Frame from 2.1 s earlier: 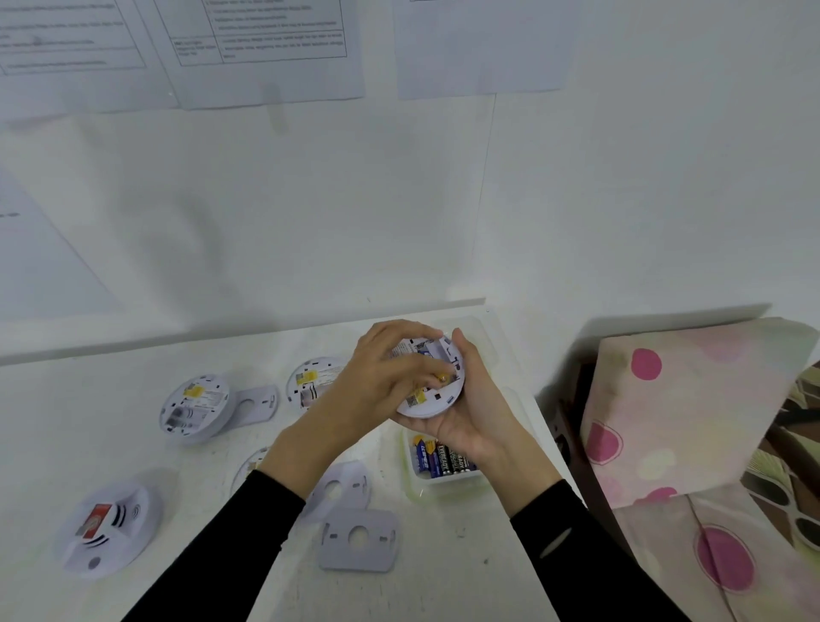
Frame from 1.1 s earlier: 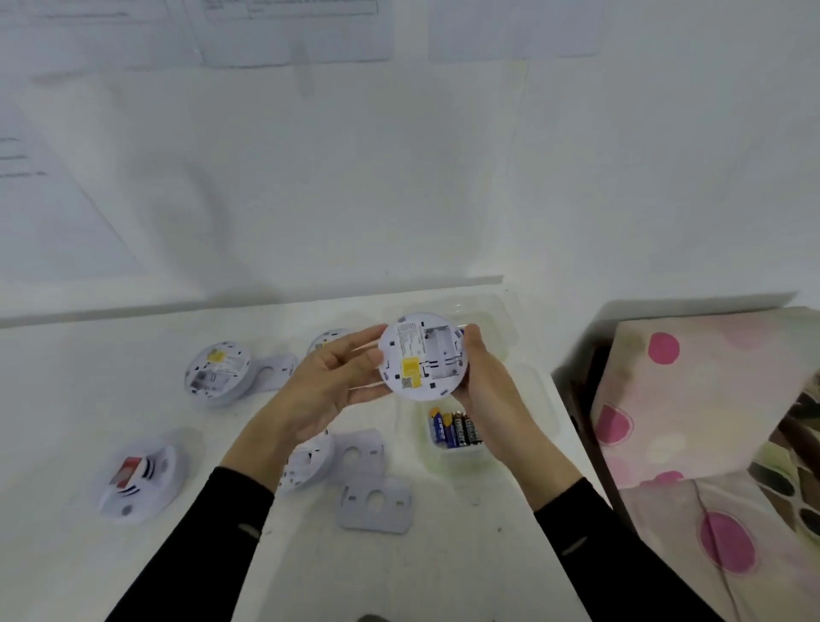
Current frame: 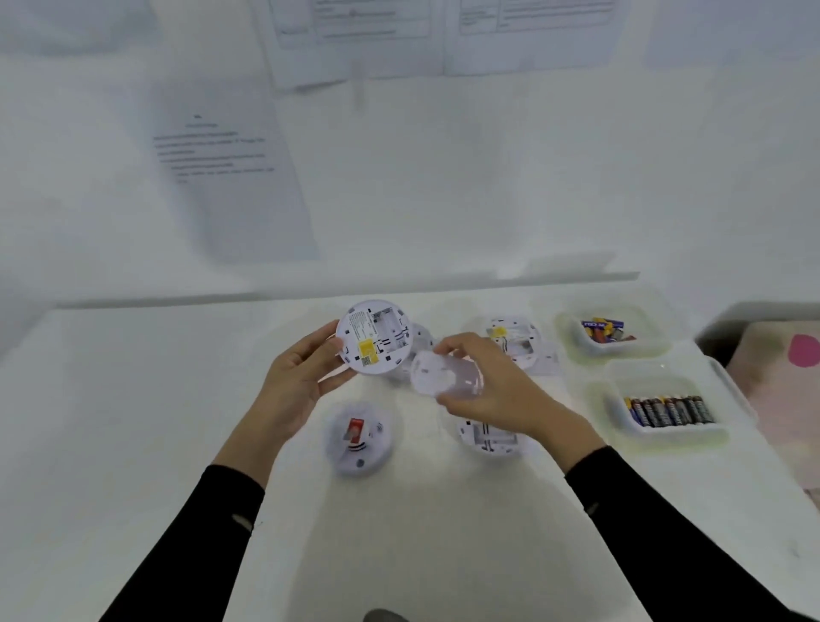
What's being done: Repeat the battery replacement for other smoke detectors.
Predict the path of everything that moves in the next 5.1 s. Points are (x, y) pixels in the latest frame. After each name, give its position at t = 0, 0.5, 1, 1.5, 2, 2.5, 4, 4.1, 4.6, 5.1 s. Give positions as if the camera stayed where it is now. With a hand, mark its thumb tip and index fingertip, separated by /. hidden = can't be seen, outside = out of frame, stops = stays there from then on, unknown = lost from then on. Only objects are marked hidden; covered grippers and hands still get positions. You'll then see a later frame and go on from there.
white round smoke detector: (375, 337) (263, 342) (296, 349) stops
white round smoke detector: (360, 440) (360, 440) (360, 440) (354, 435) (328, 408) (336, 409) (516, 331) (533, 329) (574, 325) (561, 313)
white mounting plate: (445, 376) (310, 357) (333, 357) stops
white mounting plate: hidden hidden hidden hidden (337, 403) (346, 407) (372, 444) stops
blue and yellow AA battery: hidden hidden hidden hidden hidden hidden (534, 348) (555, 345) (652, 300) (618, 317)
blue and yellow AA battery: hidden hidden hidden hidden hidden hidden (528, 339) (547, 336) (591, 328) (575, 318)
left hand: (338, 343)/(344, 325) (241, 360)/(246, 340) (277, 365)/(278, 362) (346, 428)/(335, 399) (292, 372)/(352, 377) (304, 374)/(349, 366) (487, 298)/(523, 292) (506, 297)/(545, 292) (555, 301)/(595, 303) (543, 289)/(579, 296)
right hand: (443, 400)/(436, 354) (305, 374)/(308, 344) (323, 363)/(327, 329) (343, 480)/(364, 391) (313, 431)/(329, 366) (331, 448)/(332, 375) (579, 337)/(557, 336) (587, 329)/(577, 335) (662, 284)/(667, 287) (632, 312)/(625, 310)

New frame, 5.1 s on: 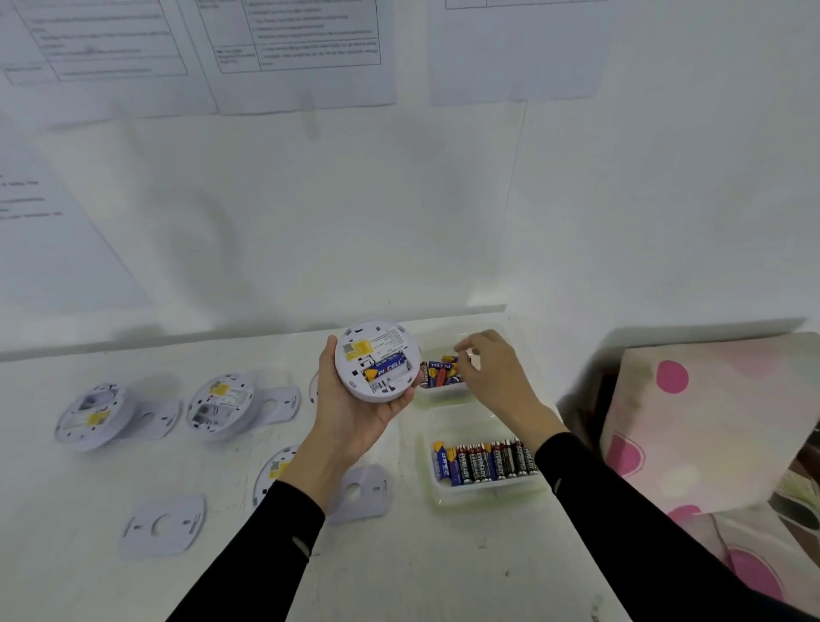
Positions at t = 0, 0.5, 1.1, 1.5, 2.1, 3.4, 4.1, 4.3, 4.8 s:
white round smoke detector: (378, 360) (402, 359) (394, 356) (371, 365) (380, 391) (413, 397) (400, 390) (396, 387) (394, 387)
blue and yellow AA battery: (384, 367) (410, 371) (405, 378) (441, 364) hidden hidden hidden hidden hidden
black AA battery: hidden hidden hidden hidden (485, 460) (430, 417) (413, 410) stops
left hand: (340, 338)/(395, 342) (373, 333)/(415, 334) (359, 333)/(413, 333) (340, 346)/(394, 347) (352, 367)/(409, 369) (378, 373)/(435, 377) (366, 362)/(425, 367) (364, 360)/(422, 366) (360, 363)/(418, 367)
right hand: (461, 355)/(456, 352) (396, 388)/(420, 341) (402, 377)/(385, 362) (453, 354)/(460, 355) (477, 443)/(482, 434) (453, 403)/(451, 398) (487, 405)/(467, 388) (470, 441)/(461, 426) (472, 430)/(468, 422)

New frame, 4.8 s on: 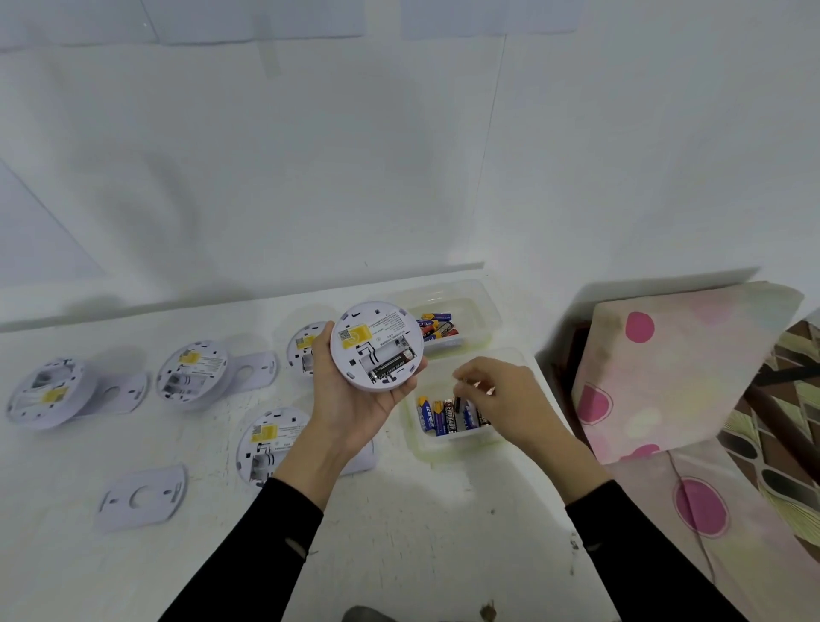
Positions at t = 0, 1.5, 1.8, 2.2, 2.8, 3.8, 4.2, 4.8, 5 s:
white round smoke detector: (377, 345) (414, 352) (415, 353) (369, 360) (48, 424) (60, 409) (32, 408) (34, 413) (38, 417)
white mounting plate: (142, 498) (142, 498) (142, 498) (142, 498) (142, 498) outside outside outside outside
black AA battery: (391, 365) (420, 374) (422, 376) (372, 385) (12, 462) hidden hidden hidden hidden
black AA battery: (461, 405) (420, 361) (422, 363) (370, 373) (16, 445) hidden hidden hidden hidden
left hand: (340, 322)/(400, 324) (398, 353)/(407, 329) (404, 351)/(402, 324) (319, 345)/(364, 339) outside/(9, 409) outside/(14, 389) outside/(24, 376) outside outside/(14, 372)
right hand: (456, 383)/(452, 375) (446, 354)/(438, 320) (446, 359)/(440, 324) (398, 364)/(393, 327) (125, 485)/(106, 461) outside outside outside outside

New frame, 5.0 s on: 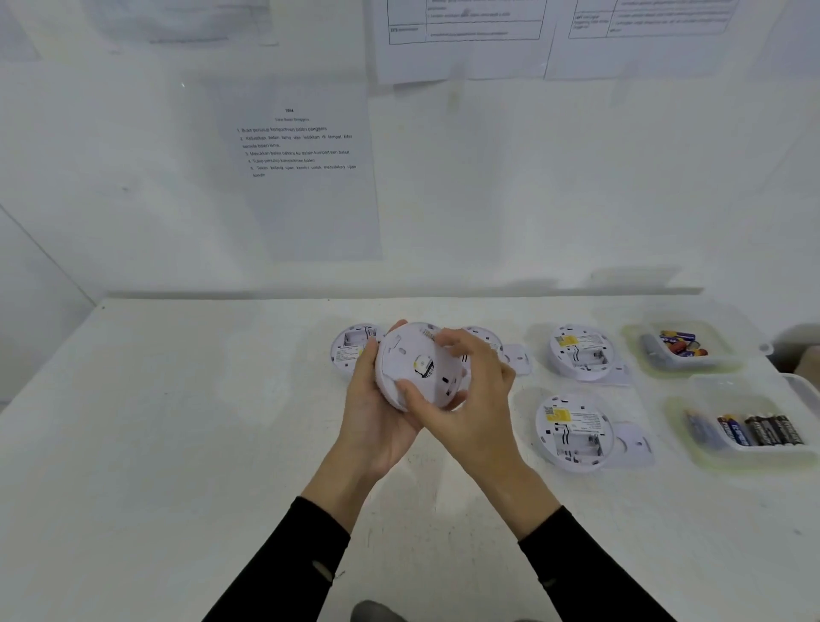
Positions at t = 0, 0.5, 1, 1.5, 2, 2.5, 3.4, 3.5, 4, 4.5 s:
white round smoke detector: (420, 367) (416, 369) (427, 426) (429, 427) (414, 431) stops
white round smoke detector: (573, 430) (573, 430) (573, 430) (573, 430) (573, 430) (587, 414) (708, 385) (706, 381) (705, 369) (713, 376)
blue and yellow AA battery: (737, 432) (737, 432) (737, 432) (737, 432) (737, 432) (737, 432) (738, 433) (778, 403) (766, 392) (728, 401)
left hand: (382, 337)/(422, 328) (434, 368)/(420, 327) (459, 462)/(402, 387) (456, 462)/(407, 392) (515, 427)/(489, 386) (562, 381)/(579, 391) (683, 357)/(729, 340) (687, 355)/(722, 337) (683, 344)/(706, 325) (695, 346)/(716, 334)
right hand: (400, 387)/(438, 335) (472, 345)/(447, 344) (482, 409)/(456, 412) (480, 409)/(463, 413) (584, 409)/(557, 391) (702, 399)/(644, 395) (739, 417)/(750, 412) (771, 386)/(784, 385) (791, 379)/(780, 379) (771, 390)/(753, 396)

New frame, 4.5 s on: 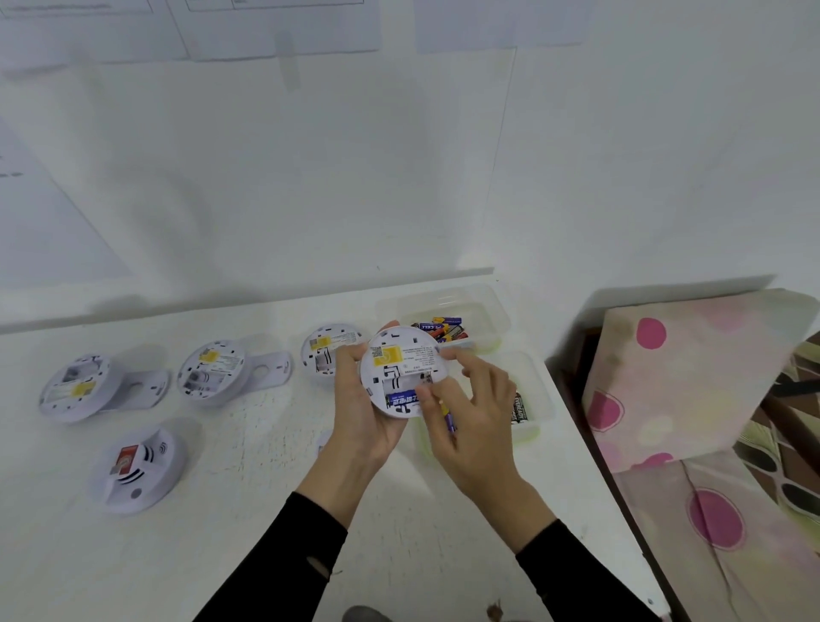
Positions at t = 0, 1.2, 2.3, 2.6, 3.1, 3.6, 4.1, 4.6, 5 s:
white round smoke detector: (402, 371) (396, 379) (391, 376) (388, 380) (400, 376) (389, 380) (258, 411) (215, 419) (224, 420)
white mounting plate: (324, 444) (324, 444) (324, 444) (324, 444) (324, 444) (334, 448) (344, 452) (266, 414) (237, 416)
blue and yellow AA battery: (404, 398) (395, 405) (399, 399) (395, 403) (413, 398) (403, 402) (273, 430) (238, 448) hidden
blue and yellow AA battery: hidden (409, 385) (407, 380) (396, 386) (408, 386) (399, 389) (268, 418) (230, 435) hidden
left hand: (371, 344)/(402, 327) (362, 354)/(397, 337) (356, 351)/(393, 336) (357, 356)/(391, 341) (368, 354)/(405, 334) (358, 358)/(394, 334) (222, 397)/(268, 359) (187, 402)/(238, 365) (198, 386)/(240, 359)
right hand: (426, 383)/(427, 388) (402, 385)/(400, 366) (413, 375)/(416, 363) (391, 392)/(386, 387) (369, 400)/(433, 328) (375, 396)/(410, 337) (351, 478)/(340, 411) (250, 444)/(290, 378) (208, 450)/(260, 383)

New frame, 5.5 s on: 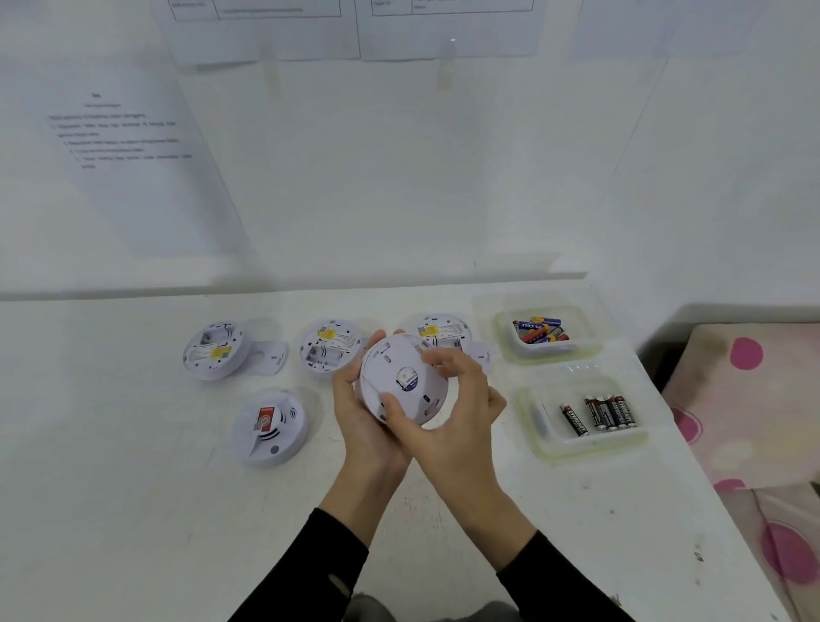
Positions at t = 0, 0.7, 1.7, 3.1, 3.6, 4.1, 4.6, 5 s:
white round smoke detector: (402, 380) (408, 370) (437, 407) (450, 420) stops
white round smoke detector: (439, 337) (439, 337) (439, 337) (446, 331) (488, 358) (496, 366) (505, 356) (503, 355)
black AA battery: (574, 419) (574, 419) (574, 419) (574, 419) (574, 419) (589, 366) (523, 378) (516, 375)
left hand: (368, 358)/(390, 331) (373, 353)/(390, 327) (452, 438)/(397, 379) (419, 320)/(418, 327) (468, 331)/(486, 322) (473, 342)/(489, 333) (478, 330)/(501, 325) (474, 330)/(506, 327)
right hand: (382, 405)/(427, 354) (382, 373)/(434, 341) (485, 397)/(447, 414) (486, 330)/(475, 322) (579, 394)/(574, 382) (585, 360)/(597, 350) (543, 373)/(541, 368) (536, 367)/(533, 368)

